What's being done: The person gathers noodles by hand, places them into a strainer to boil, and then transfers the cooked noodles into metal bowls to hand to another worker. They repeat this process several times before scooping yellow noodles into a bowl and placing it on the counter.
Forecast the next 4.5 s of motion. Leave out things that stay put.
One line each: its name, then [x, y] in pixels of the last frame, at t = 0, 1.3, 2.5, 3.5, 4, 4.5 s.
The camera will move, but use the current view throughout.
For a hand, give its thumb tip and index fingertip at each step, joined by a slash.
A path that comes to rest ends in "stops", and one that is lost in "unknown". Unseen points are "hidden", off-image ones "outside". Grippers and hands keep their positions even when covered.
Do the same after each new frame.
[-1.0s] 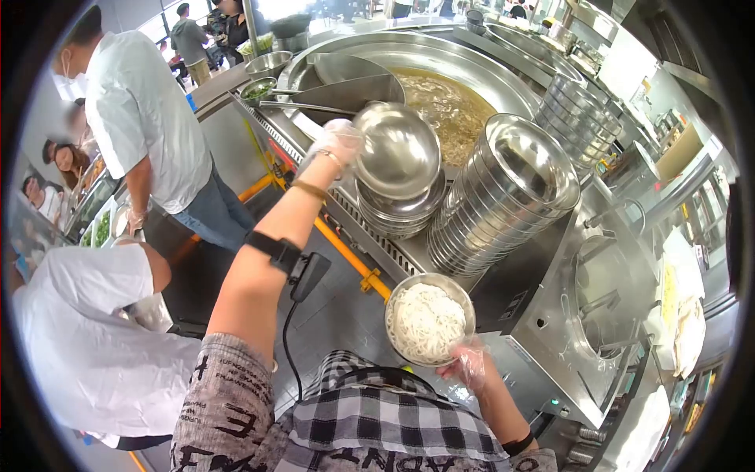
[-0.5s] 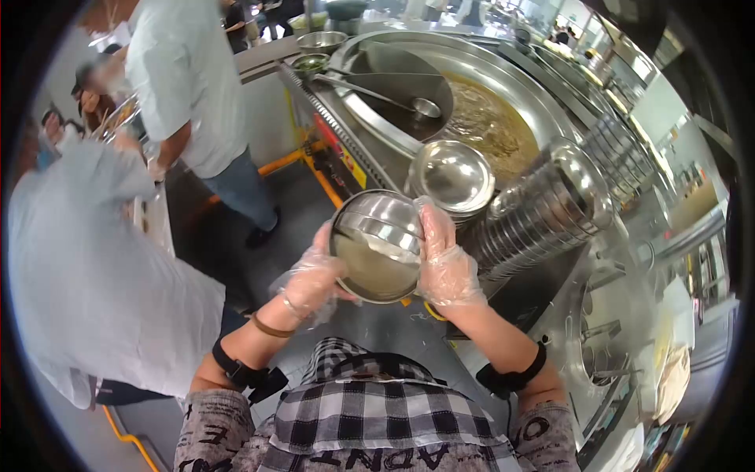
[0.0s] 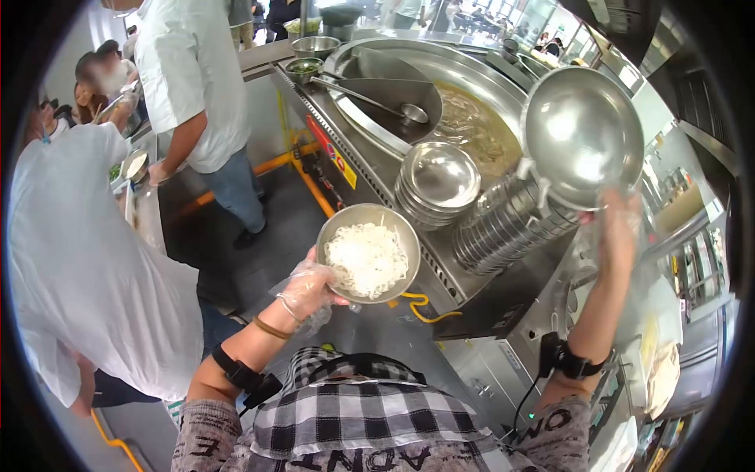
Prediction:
steel bowl: [367, 254] [223, 301] [223, 275] [348, 272] [311, 250] [307, 235]
steel bowl: [582, 137] hidden [202, 126] stops
steel bowl: [136, 166] [136, 166] [318, 245] [342, 310] [336, 293] [331, 276]
portion of white noodles: [367, 257] [229, 306] [228, 280] [351, 273] [310, 249] [309, 235]
portion of white noodles: [136, 165] [136, 165] [318, 245] [342, 308] [336, 293] [331, 278]
left hand: [337, 276]/[336, 243] [221, 328]/[207, 321] [186, 299]/[190, 279] [325, 270]/[337, 259] [288, 253]/[309, 231] [286, 237]/[302, 220]
right hand: [602, 184]/[615, 172] [162, 193]/[165, 199] [318, 273]/[320, 275] [326, 331]/[326, 329] [306, 256]/[317, 237] [315, 228]/[326, 213]

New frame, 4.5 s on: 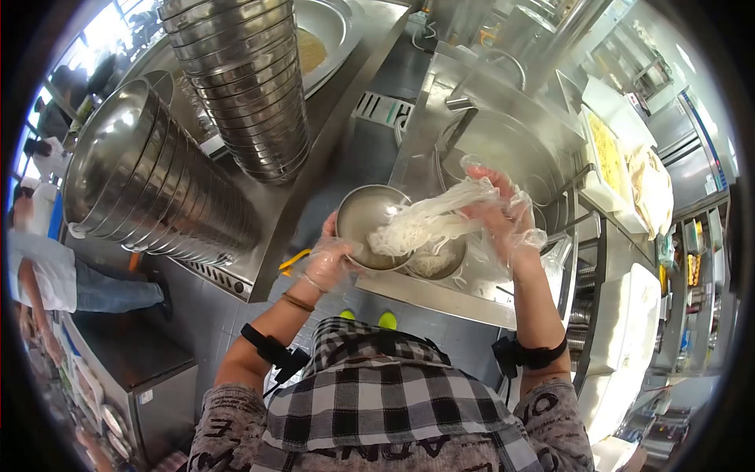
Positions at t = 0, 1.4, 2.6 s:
steel bowl: [376, 227] [384, 218] [431, 231]
steel bowl: [434, 255] [434, 255] [459, 269]
portion of white noodles: [427, 221] [410, 218] [429, 233]
portion of white noodles: [432, 258] [432, 258] [447, 263]
left hand: [355, 247]/[346, 212] [363, 237]/[342, 207] [404, 252]/[395, 243]
right hand: [471, 204]/[469, 177] [446, 209]/[445, 189] [488, 286]/[481, 284]

